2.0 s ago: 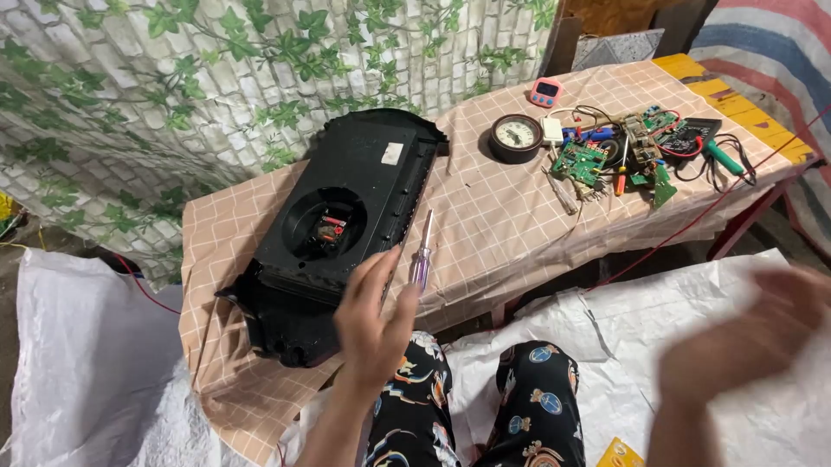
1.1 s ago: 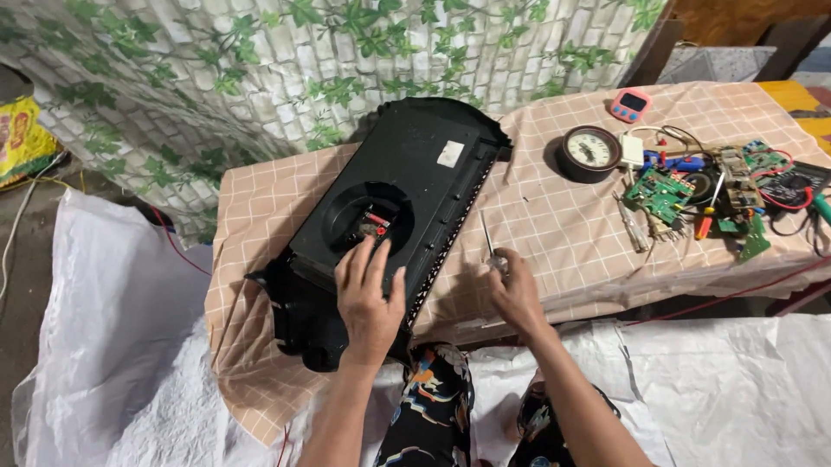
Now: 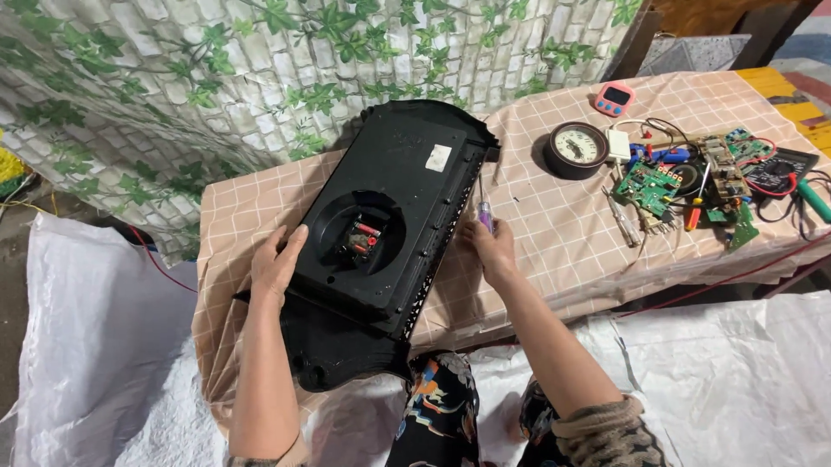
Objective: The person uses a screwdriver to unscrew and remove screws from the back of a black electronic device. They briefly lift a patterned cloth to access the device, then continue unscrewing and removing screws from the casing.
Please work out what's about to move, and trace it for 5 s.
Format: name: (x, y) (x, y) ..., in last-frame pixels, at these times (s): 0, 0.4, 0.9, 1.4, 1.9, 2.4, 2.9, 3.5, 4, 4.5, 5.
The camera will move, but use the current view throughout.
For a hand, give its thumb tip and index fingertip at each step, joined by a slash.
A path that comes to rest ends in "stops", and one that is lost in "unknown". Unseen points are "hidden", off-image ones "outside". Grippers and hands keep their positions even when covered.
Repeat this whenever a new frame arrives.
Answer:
purple-handled screwdriver: (484, 211) (479, 214) (509, 212) (542, 214) (525, 185) (512, 161) (510, 161) (505, 162) (504, 159) stops
black wall clock case: (379, 233) (383, 232) (411, 230) (416, 215) stops
left hand: (306, 226)/(285, 232) (319, 223)/(299, 225) (352, 219)/(329, 216) (401, 220)/(385, 181) (506, 213)/(511, 216) (499, 188)/(505, 186) (496, 190)/(501, 190) (498, 189)/(511, 170) (494, 188)/(510, 158) (505, 193)/(500, 145) (502, 185)/(510, 159)
right hand: (474, 221)/(483, 219) (465, 220)/(485, 220) (493, 222)/(511, 222) (544, 235)/(556, 211) (527, 189)/(530, 173) (509, 164)/(518, 142) (505, 164)/(514, 144) (518, 164)/(504, 133) (515, 156)/(502, 125) (512, 159)/(505, 141) (514, 158)/(494, 144)

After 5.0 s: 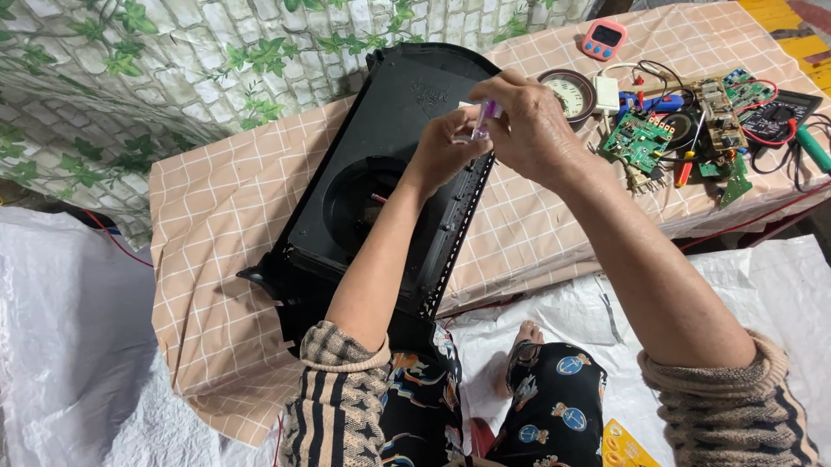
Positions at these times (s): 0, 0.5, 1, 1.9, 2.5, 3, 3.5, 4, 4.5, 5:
left hand: (486, 148)/(493, 117) (482, 147)/(494, 108) (489, 143)/(498, 125) (483, 149)/(493, 137) (491, 145)/(484, 141) (485, 147)/(488, 131) (482, 147)/(486, 122) (481, 145)/(490, 128) (486, 143)/(483, 131) (489, 139)/(480, 135)
right hand: (499, 118)/(475, 103) (506, 117)/(471, 103) (494, 116)/(468, 109) (494, 122)/(472, 122) (481, 118)/(492, 100) (482, 117)/(492, 105) (497, 127)/(466, 114) (493, 125)/(467, 103) (477, 126)/(483, 93) (479, 114)/(491, 102)

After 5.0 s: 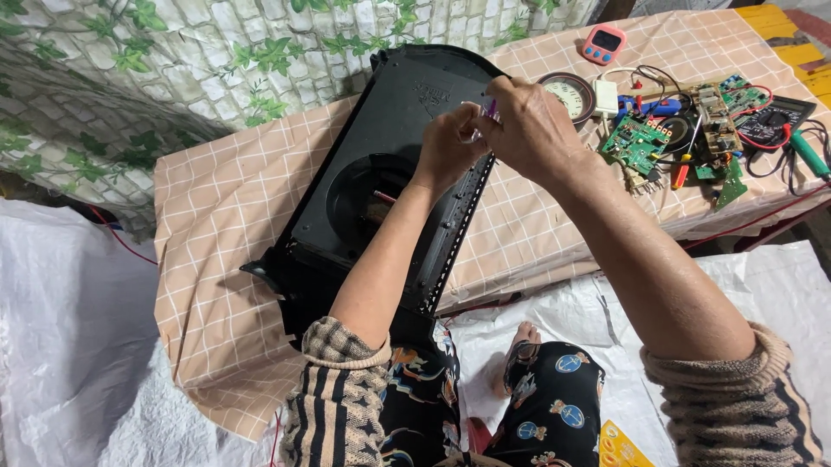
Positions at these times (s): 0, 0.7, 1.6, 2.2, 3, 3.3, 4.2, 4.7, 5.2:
purple-handled screwdriver: (486, 117) (489, 118) (491, 116) (487, 128) (456, 109) (426, 146) (441, 297) (443, 294) (406, 250)
ivy and brick patterned sheet: (260, 65) (260, 65) (260, 65) (260, 65) (260, 65) (260, 65) (260, 65) (260, 65) (233, 118)
left hand: (493, 138)/(484, 135) (492, 142)/(497, 127) (494, 138)/(496, 128) (492, 139)/(492, 129) (471, 111)/(465, 99) (447, 147)/(440, 136) (444, 301)/(443, 291) (447, 300)/(447, 287) (408, 255)/(402, 222)
right hand: (484, 113)/(495, 102) (491, 117)/(488, 79) (489, 129)/(492, 104) (499, 126)/(486, 119) (517, 126)/(517, 130) (485, 168)/(484, 170) (482, 175)/(491, 169) (496, 178)/(497, 174) (485, 193)/(485, 181)

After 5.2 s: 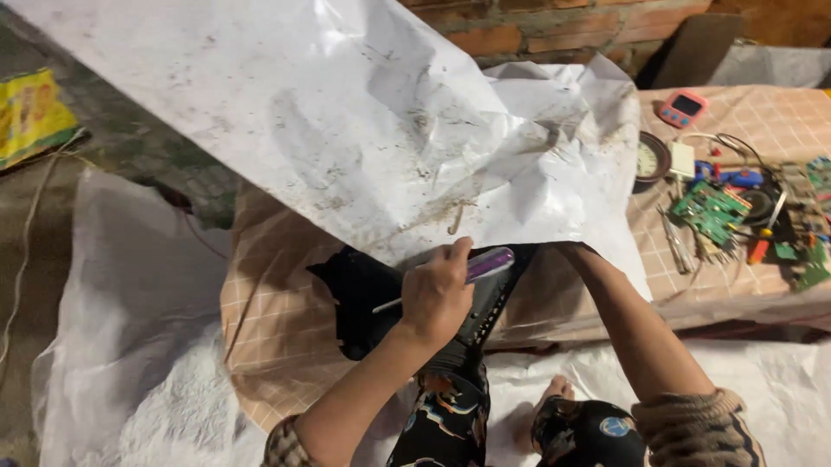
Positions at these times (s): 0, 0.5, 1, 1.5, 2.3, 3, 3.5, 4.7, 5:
purple-handled screwdriver: (465, 274) (476, 221) (491, 91) (503, 3) outside outside outside outside outside
ivy and brick patterned sheet: (351, 130) (323, 93) (295, 57) (327, 51) (333, 27) outside outside outside outside
left hand: (465, 278)/(466, 246) (465, 205)/(468, 202) (484, 71)/(477, 64) outside outside outside outside outside outside
right hand: (542, 227)/(544, 216) (520, 210)/(520, 190) (540, 217)/(539, 210) (544, 216)/(537, 201) (545, 219)/(549, 216) outside outside outside outside

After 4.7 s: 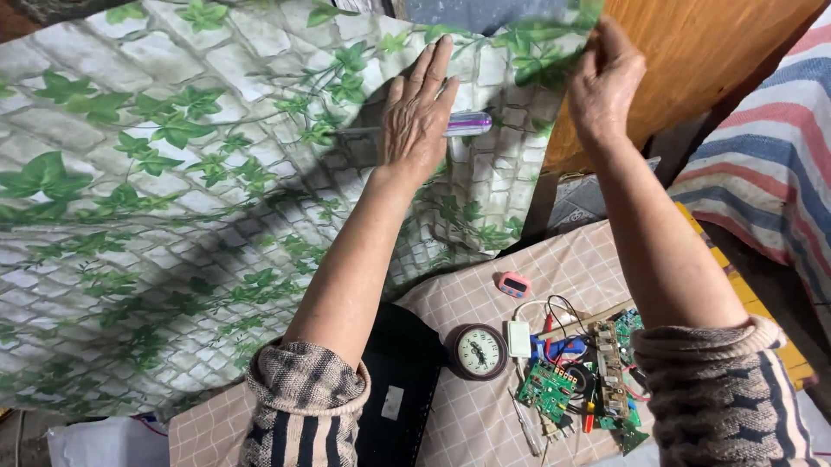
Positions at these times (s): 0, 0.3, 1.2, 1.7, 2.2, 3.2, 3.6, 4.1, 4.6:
purple-handled screwdriver: (449, 126) (451, 128) (445, 135) (446, 141) (448, 145) (454, 149) (456, 142) (466, 166) (501, 386)
ivy and brick patterned sheet: (286, 182) (295, 190) (300, 207) (302, 211) (300, 211) (305, 215) (305, 207) (262, 365) (262, 365)
left hand: (433, 114)/(456, 84) (441, 107)/(452, 85) (431, 116)/(445, 78) (431, 122)/(440, 87) (429, 128)/(443, 84) (437, 130)/(448, 92) (434, 127)/(453, 80) (444, 155)/(462, 111) (481, 388)/(506, 339)
right hand: (587, 56)/(580, 18) (593, 45)/(608, 10) (546, 5)/outside outside (589, 31)/(585, 40) unknown

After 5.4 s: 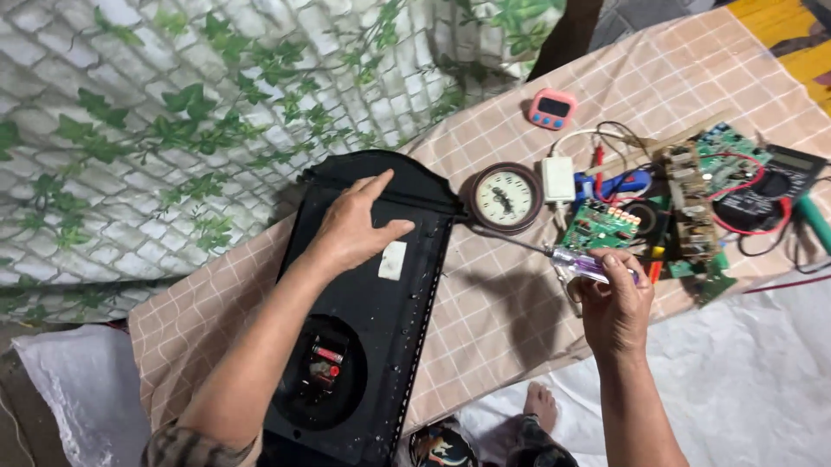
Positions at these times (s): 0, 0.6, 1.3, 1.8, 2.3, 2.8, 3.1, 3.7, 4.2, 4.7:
purple-handled screwdriver: (569, 259) (463, 324) (506, 418) (494, 454) (475, 452) (429, 447) stops
small dark screw: hidden (424, 258) (424, 258) (424, 258) (424, 258) (424, 258) (422, 246) (467, 218) stops
left hand: (405, 226)/(389, 171) (400, 232)/(407, 204) (388, 242)/(396, 235) (397, 234)/(402, 220) (407, 238)/(404, 213) (406, 239)/(404, 215) (404, 239)/(402, 221) (407, 238)/(406, 220) (376, 267)/(388, 263) (476, 426)/(483, 418)
right hand: (608, 253)/(599, 251) (545, 244)/(537, 248) (515, 265)/(515, 266) (490, 295)/(493, 281) (481, 295)/(489, 271) (457, 235)/(455, 230) (432, 230)/(430, 222) (465, 219)/(467, 207) (409, 249)/(411, 241) (415, 247)/(415, 242)

